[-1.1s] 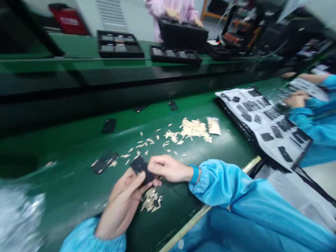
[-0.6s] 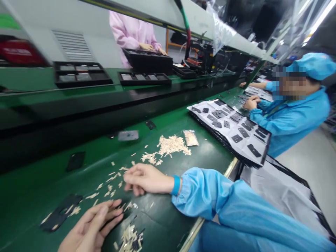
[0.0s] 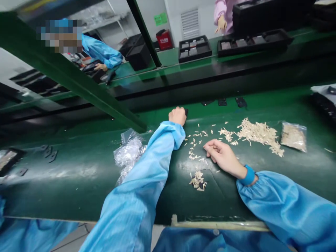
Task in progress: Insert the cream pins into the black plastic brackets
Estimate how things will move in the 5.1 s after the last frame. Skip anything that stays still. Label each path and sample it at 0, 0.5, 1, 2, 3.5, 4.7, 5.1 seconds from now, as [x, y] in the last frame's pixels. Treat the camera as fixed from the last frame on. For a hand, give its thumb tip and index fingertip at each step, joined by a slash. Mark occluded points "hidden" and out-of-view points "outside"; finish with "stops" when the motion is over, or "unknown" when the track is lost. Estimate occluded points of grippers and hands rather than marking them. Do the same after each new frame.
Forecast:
black plastic bracket: [185, 112] [184, 125] [182, 144] [188, 156] [188, 152] [185, 150] [185, 149]
small cream pin: hidden hidden hidden [203, 150] [199, 155] [197, 154] [203, 149]
left hand: [183, 114]/[181, 112] [182, 113]/[182, 108] [183, 142]/[185, 138] [199, 162]/[195, 160] [196, 156]/[192, 151] stops
right hand: [205, 146]/[205, 149] [205, 152]/[206, 151] [204, 157]/[206, 158] [203, 151]/[206, 152] [199, 159]/[202, 158] [201, 158]/[200, 154] [208, 148]/[208, 150]

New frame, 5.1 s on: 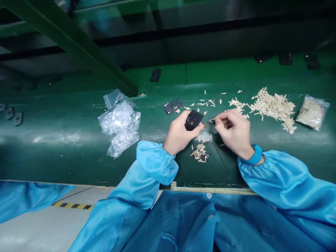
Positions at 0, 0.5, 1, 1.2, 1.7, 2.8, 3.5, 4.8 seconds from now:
small cream pin: [212, 121] [204, 132] [209, 128] [208, 129] [206, 131] [206, 130] [210, 122] hidden
left hand: [203, 127]/[198, 120] [205, 137]/[200, 116] [198, 118]/[197, 116] [203, 124]/[199, 123] [201, 124]/[200, 120] [202, 124]/[201, 121] [200, 120]/[197, 118] [201, 119]/[200, 121]
right hand: [218, 121]/[217, 122] [208, 135]/[209, 140] [210, 130]/[213, 129] [209, 131]/[214, 132] [208, 133]/[212, 135] [207, 132]/[210, 132] [212, 122]/[215, 128] [207, 134]/[209, 131]

